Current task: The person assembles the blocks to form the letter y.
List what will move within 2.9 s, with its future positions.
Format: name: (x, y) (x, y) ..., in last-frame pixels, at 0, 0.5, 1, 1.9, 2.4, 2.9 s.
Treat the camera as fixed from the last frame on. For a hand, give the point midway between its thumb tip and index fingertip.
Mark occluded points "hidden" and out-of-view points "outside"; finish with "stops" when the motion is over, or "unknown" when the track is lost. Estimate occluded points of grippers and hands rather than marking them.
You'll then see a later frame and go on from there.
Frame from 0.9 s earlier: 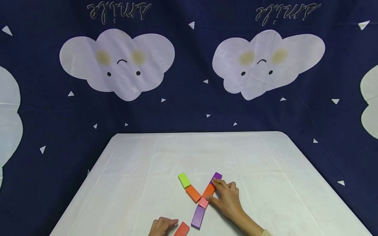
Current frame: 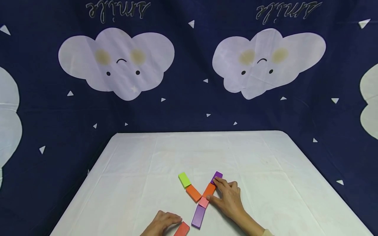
coral red block: (182, 229) (183, 229) (184, 230) (190, 232) (193, 232) (193, 232)
left hand: (181, 231) (182, 232) (183, 233) outside outside (196, 235)

